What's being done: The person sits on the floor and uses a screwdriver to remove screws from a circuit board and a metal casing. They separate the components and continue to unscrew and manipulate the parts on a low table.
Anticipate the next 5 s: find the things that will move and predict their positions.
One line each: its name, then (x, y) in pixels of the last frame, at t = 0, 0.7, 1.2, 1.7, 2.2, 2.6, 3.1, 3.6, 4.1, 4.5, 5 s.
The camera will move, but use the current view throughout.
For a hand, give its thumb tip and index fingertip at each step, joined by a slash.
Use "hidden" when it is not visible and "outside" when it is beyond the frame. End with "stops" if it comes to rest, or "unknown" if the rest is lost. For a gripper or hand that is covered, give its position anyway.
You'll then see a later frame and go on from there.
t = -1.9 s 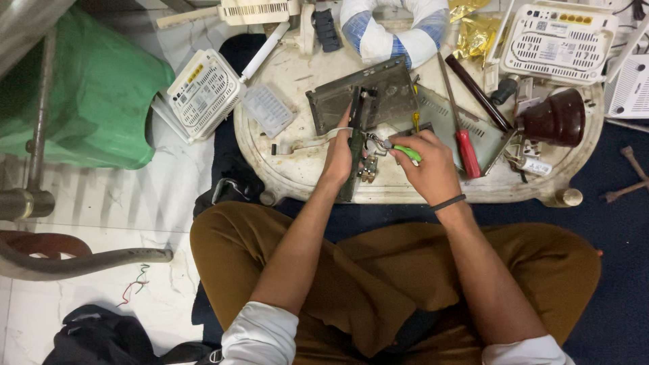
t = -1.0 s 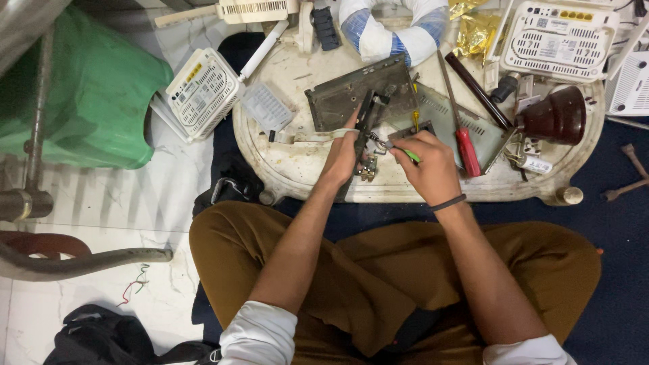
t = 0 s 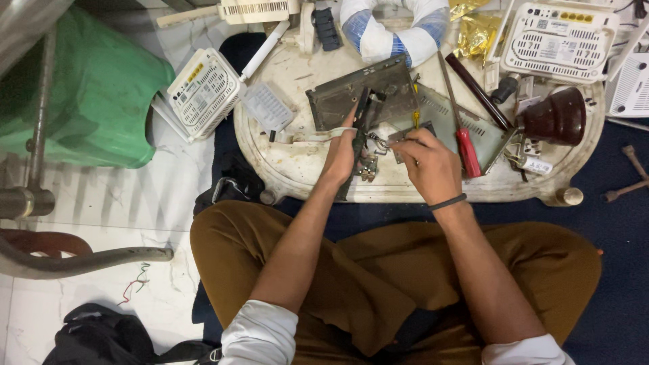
green-handled screwdriver: (396, 149) (397, 147) (397, 147) (398, 149) (403, 147) (399, 145) (399, 146) (400, 151) (391, 157) (392, 154) (379, 154)
long black plastic panel: (357, 140) (357, 138) (358, 138) (361, 139) (360, 141) (379, 151) (380, 151) (341, 130) (323, 125) (332, 132) (319, 143)
long circuit board with ribbon cable: (354, 160) (354, 161) (355, 161) (357, 161) (357, 163) (373, 173) (372, 174) (346, 151) (335, 145) (339, 152) (323, 162)
left hand: (349, 125)/(358, 101) (349, 126)/(357, 100) (349, 129)/(358, 101) (352, 129)/(359, 103) (350, 130)/(359, 103) (372, 140)/(382, 116) (375, 141)/(391, 141) (325, 119)/(330, 98) (303, 117)/(309, 95) (314, 119)/(327, 105) (298, 125)/(319, 121)
right hand: (397, 150)/(392, 143) (391, 156)/(399, 140) (396, 155)/(398, 138) (392, 153)/(399, 146) (395, 152)/(401, 137) (389, 148)/(398, 139) (393, 149)/(399, 142) (391, 156)/(396, 152) (384, 162)/(391, 156) (386, 157)/(393, 153) (371, 160)/(376, 153)

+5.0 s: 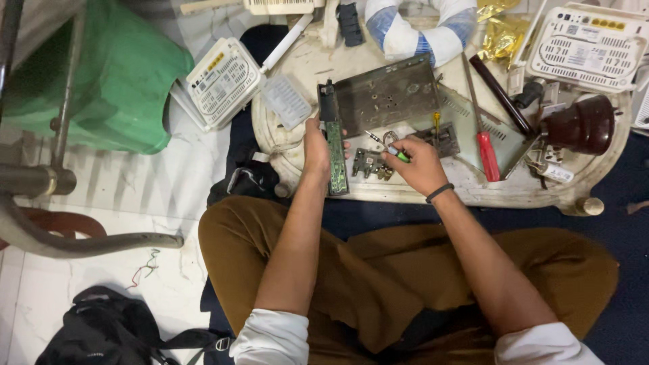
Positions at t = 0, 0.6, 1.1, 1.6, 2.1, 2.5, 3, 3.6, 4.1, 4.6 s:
green-handled screwdriver: (392, 151) (335, 150) (370, 141) (402, 147) (442, 143) (435, 131) (414, 141) (413, 139) (455, 118) (459, 115)
long black plastic panel: (333, 137) (301, 135) (324, 129) (377, 125) (444, 96) (424, 103) (386, 83) (356, 74) (422, 104) (434, 122)
long circuit board with ribbon cable: (336, 156) (313, 151) (331, 149) (377, 147) (429, 122) (416, 124) (383, 108) (363, 96) (411, 124) (409, 137)
left hand: (313, 118)/(334, 115) (276, 122)/(303, 123) (301, 114)/(323, 110) (365, 117)/(372, 86) (413, 150)/(413, 128) (405, 147)/(414, 141) (377, 130)/(379, 118) (366, 121)/(371, 108) (394, 140)/(398, 129) (392, 141)/(402, 133)
right hand: (385, 157)/(390, 150) (335, 155)/(340, 152) (362, 147)/(365, 144) (390, 153)/(392, 160) (433, 131)/(431, 135) (422, 132)/(420, 140) (408, 148)/(410, 128) (411, 146)/(416, 132) (429, 128)/(447, 108) (440, 122)/(447, 112)

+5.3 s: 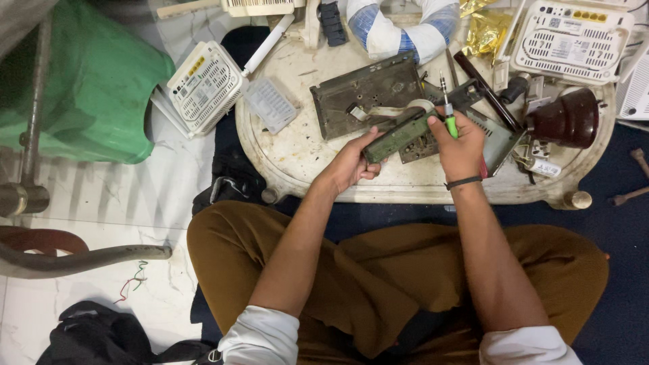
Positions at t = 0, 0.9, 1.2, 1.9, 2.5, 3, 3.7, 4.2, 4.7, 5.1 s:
green-handled screwdriver: (448, 112) (403, 142) (402, 141) (401, 145) (398, 140) (401, 140) (405, 143) (404, 143) (404, 142) (408, 135)
long black plastic panel: (422, 120) (387, 94) stops
long circuit board with ribbon cable: (396, 137) (382, 107) (383, 107) (382, 110) stops
left hand: (374, 128)/(392, 135) (366, 129)/(367, 115) (366, 130)/(366, 114) (367, 135)/(367, 116) (366, 135)/(365, 114) (367, 133)/(365, 111) (368, 131)/(367, 110) (368, 134)/(365, 115) stops
right hand: (430, 118)/(433, 109) (397, 144)/(398, 130) (397, 143)/(398, 131) (397, 147)/(395, 133) (396, 143)/(395, 129) (393, 145)/(404, 132) (400, 142)/(401, 134) (399, 142)/(401, 135) (397, 142)/(401, 132) (404, 141)/(409, 129)

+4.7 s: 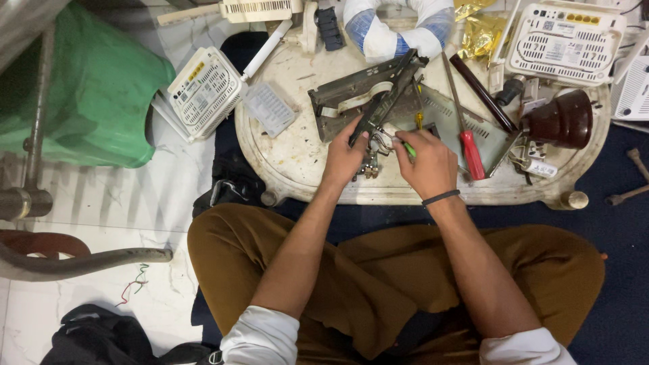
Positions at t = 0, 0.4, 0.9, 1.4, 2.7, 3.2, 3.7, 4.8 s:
green-handled screwdriver: (402, 143) (406, 136) (415, 132) (414, 133) (350, 174) (338, 167) (337, 164) (349, 168)
long black plastic panel: (385, 97) (385, 98) (411, 107) (416, 113) (333, 72) (318, 74) (328, 81) (330, 73)
long circuit board with ribbon cable: (379, 112) (377, 114) (390, 126) (394, 133) (325, 94) (313, 94) (321, 100) (321, 92)
small square circuit board: (368, 165) (368, 165) (368, 165) (368, 165) (368, 165) (368, 165) (331, 147) (338, 153)
left hand: (367, 135)/(366, 116) (366, 132)/(367, 118) (380, 145)/(385, 128) (385, 151)/(390, 127) (309, 116)/(317, 96) (301, 116)/(305, 97) (308, 117)/(316, 98) (308, 111)/(313, 90)
right hand: (395, 143)/(399, 134) (402, 142)/(407, 131) (394, 137)/(401, 133) (394, 135)/(401, 135) (347, 179)/(348, 170) (334, 172)/(333, 166) (331, 168)/(324, 163) (351, 170)/(341, 158)

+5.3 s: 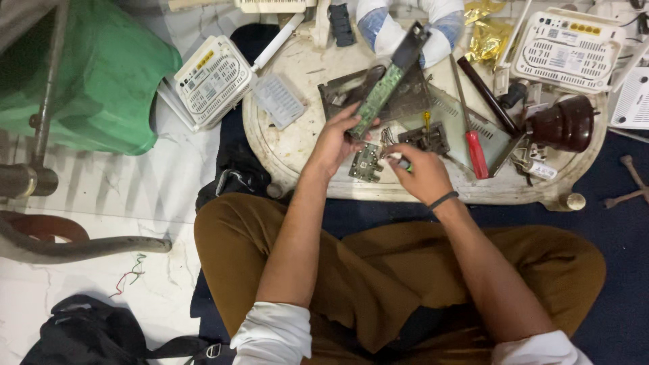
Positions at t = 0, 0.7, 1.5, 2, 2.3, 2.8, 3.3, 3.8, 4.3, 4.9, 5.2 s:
green-handled screwdriver: (403, 162) (453, 133) (483, 130) (496, 131) (493, 130) (496, 133) (493, 132) (489, 132) (487, 132) (482, 131) (477, 132)
long black plastic panel: (387, 81) (433, 118) (425, 120) (422, 115) (411, 110) (391, 97) (391, 98) (394, 97) (389, 93) (395, 94) (398, 93)
long circuit board with ribbon cable: (374, 101) (408, 137) (427, 132) (442, 124) (439, 123) (439, 127) (437, 129) (436, 130) (435, 132) (431, 134) (428, 137)
left hand: (358, 118)/(365, 101) (387, 142)/(395, 130) (376, 126)/(391, 127) (372, 120)/(387, 127) (367, 117)/(378, 127) (353, 117)/(363, 125) (355, 124)/(361, 117) (357, 123)/(363, 116) (353, 126)/(354, 118) stops
right hand: (391, 163)/(389, 152) (436, 124)/(444, 113) (469, 118)/(472, 114) (491, 118)/(491, 118) (490, 118)/(486, 113) (491, 118)/(488, 116) (487, 119)/(486, 116) (483, 119)/(483, 116) (481, 119)/(483, 118) (474, 122)/(476, 113) (469, 123)/(468, 110)

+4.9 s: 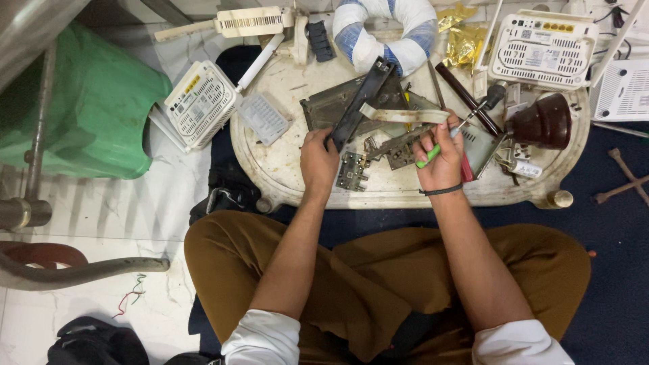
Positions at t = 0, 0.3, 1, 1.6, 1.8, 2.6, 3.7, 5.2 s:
green-handled screwdriver: (452, 133) (448, 133) (434, 153) (414, 165) (417, 164) (418, 159) (449, 138) (423, 140)
long circuit board with ribbon cable: (404, 139) (401, 143) (387, 141) (361, 127) (363, 126) (365, 124) (435, 137) (386, 140)
left hand: (330, 141)/(330, 130) (333, 139)/(330, 126) (344, 127)/(368, 137) (352, 143)/(359, 125) (355, 141)/(363, 128) (359, 135)/(374, 123) (369, 137)/(380, 125) (379, 151)/(388, 133)
right hand: (444, 124)/(445, 115) (438, 126)/(437, 114) (406, 155)/(413, 145) (389, 171)/(385, 165) (396, 166)/(390, 169) (387, 161)/(387, 162) (446, 132)/(437, 135) (395, 145)/(402, 128)

